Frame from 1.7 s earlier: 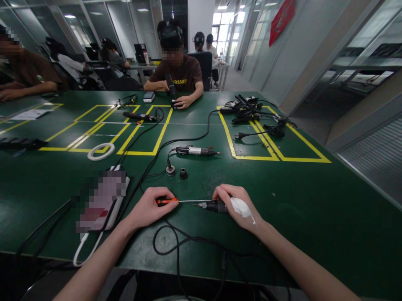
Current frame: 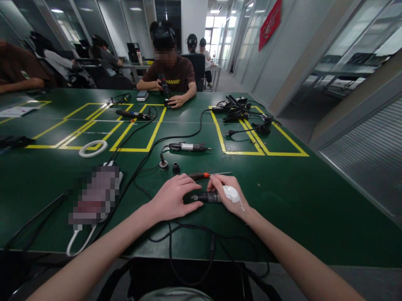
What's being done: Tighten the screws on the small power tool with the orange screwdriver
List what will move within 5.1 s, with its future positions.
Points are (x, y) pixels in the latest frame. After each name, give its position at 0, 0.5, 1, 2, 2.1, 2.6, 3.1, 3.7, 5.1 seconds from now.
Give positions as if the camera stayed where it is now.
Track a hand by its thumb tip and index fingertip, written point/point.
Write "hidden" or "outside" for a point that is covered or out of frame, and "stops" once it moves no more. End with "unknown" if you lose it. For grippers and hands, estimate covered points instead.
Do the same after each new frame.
small corded power tool: (220, 197) (215, 196) (215, 197) (216, 198) (216, 198) (214, 198) (209, 198) stops
black tapered tool housing: (203, 197) (197, 197) (185, 198) (177, 184) (177, 182) (186, 180) (201, 183) stops
left hand: (202, 202)/(202, 191) (199, 205)/(201, 195) (189, 205)/(190, 196) (182, 188)/(177, 182) (182, 188)/(177, 181) (186, 182)/(189, 175) (198, 186)/(205, 178) (201, 182)/(205, 179) (198, 185)/(201, 187)
right hand: (208, 175)/(209, 193) (207, 176)/(209, 194) (207, 177)/(210, 195) (209, 178)/(211, 195) (210, 178)/(211, 195) (209, 178)/(212, 195) (207, 185)/(202, 179) (204, 186)/(203, 179) (202, 187)/(201, 180)

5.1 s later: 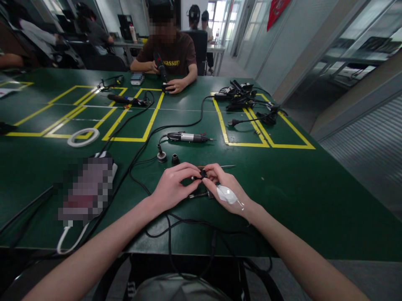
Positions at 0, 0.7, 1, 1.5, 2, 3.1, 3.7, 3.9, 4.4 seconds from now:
left hand: (199, 179)/(201, 181) (197, 181)/(201, 183) (197, 181)/(200, 183) (199, 185)/(201, 182) (200, 187)/(201, 183) (201, 182)/(201, 175) (199, 185)/(198, 179) (196, 186)/(200, 177) (182, 179)/(188, 178)

